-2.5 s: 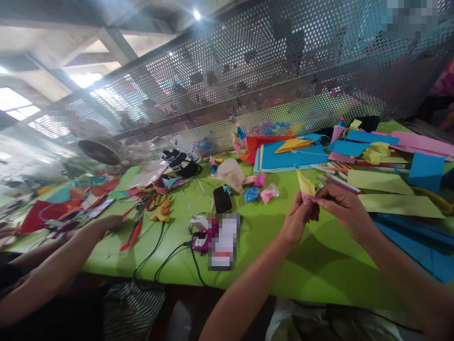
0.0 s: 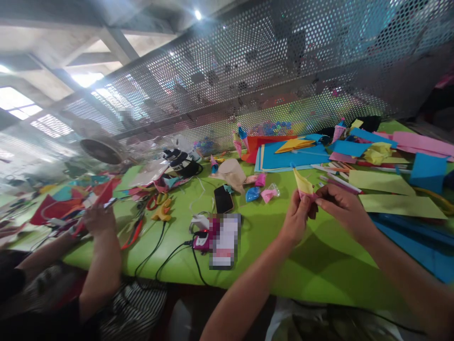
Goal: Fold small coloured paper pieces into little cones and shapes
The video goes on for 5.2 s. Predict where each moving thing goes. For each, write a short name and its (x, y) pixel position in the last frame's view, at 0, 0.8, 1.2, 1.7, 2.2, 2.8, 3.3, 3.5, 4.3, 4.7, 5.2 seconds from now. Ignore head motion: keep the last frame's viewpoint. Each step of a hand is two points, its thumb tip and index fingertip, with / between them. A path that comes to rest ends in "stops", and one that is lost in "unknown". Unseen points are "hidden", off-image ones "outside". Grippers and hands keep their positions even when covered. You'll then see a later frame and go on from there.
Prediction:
yellow and pink paper cone with blue tip: (304, 186) (303, 186) (304, 185) (304, 186) (299, 182) (304, 185) (314, 188) stops
left hand: (308, 195)/(312, 198) (309, 195)/(309, 193) (310, 194)/(311, 195) (307, 194)/(313, 194) (301, 191)/(309, 192) (311, 197)/(312, 195) (311, 199)/(316, 207) (309, 198)/(316, 204) (306, 195)/(314, 203) stops
right hand: (314, 198)/(315, 203) (315, 201)/(315, 204) (316, 201)/(317, 206) (313, 201)/(315, 205) (314, 200)/(307, 197) (323, 191)/(319, 187) (322, 193)/(318, 194) (322, 193)/(318, 194) (322, 193)/(321, 196) (320, 195)/(319, 198) (322, 193)/(318, 193)

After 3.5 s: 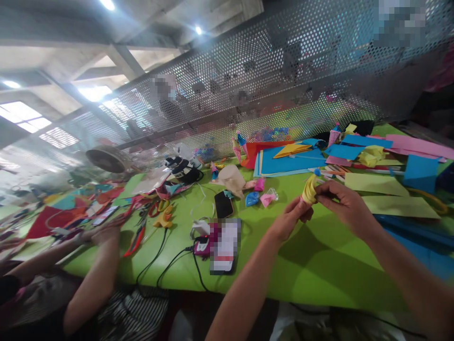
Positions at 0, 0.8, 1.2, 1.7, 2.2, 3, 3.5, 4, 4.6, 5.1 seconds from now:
left hand: (305, 201)/(313, 207) (302, 198)/(311, 205) (300, 197)/(309, 208) (304, 198)/(308, 205) (302, 197)/(309, 206) (304, 197)/(307, 206) (304, 197)/(308, 206) (306, 198)/(308, 203) stops

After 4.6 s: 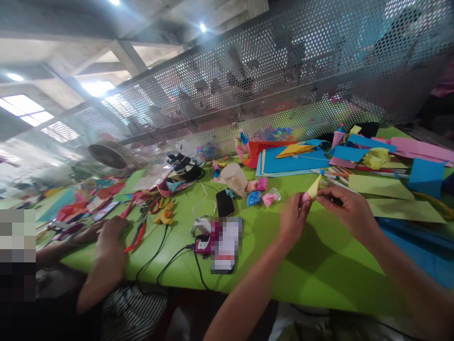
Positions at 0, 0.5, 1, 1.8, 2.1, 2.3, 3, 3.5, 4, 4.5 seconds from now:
right hand: (318, 198)/(315, 196) (318, 197)/(319, 199) (322, 197)/(322, 200) (323, 195)/(320, 195) (322, 196)/(320, 196) (323, 195)/(321, 197) (322, 196)/(320, 198) (323, 197)/(321, 199) (322, 198)/(320, 200) (320, 202)/(320, 204)

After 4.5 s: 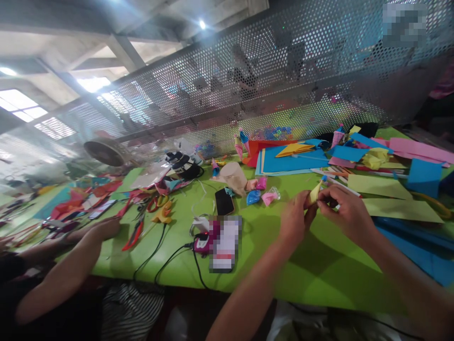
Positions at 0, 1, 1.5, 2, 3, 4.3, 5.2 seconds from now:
yellow and pink paper cone with blue tip: (315, 193) (315, 191) (315, 192) (313, 191) (300, 189) (299, 192) (312, 191)
left hand: (315, 205)/(312, 194) (311, 200)/(316, 198) (309, 197)/(315, 199) (308, 196)/(312, 197) (306, 207)/(307, 195) (310, 207)/(299, 204) (321, 217)/(318, 208)
right hand: (320, 201)/(320, 203) (320, 200)/(322, 202) (320, 201)/(323, 204) (318, 202)/(318, 203) (319, 198)/(317, 193) (316, 199)/(317, 194) (312, 200)/(320, 205)

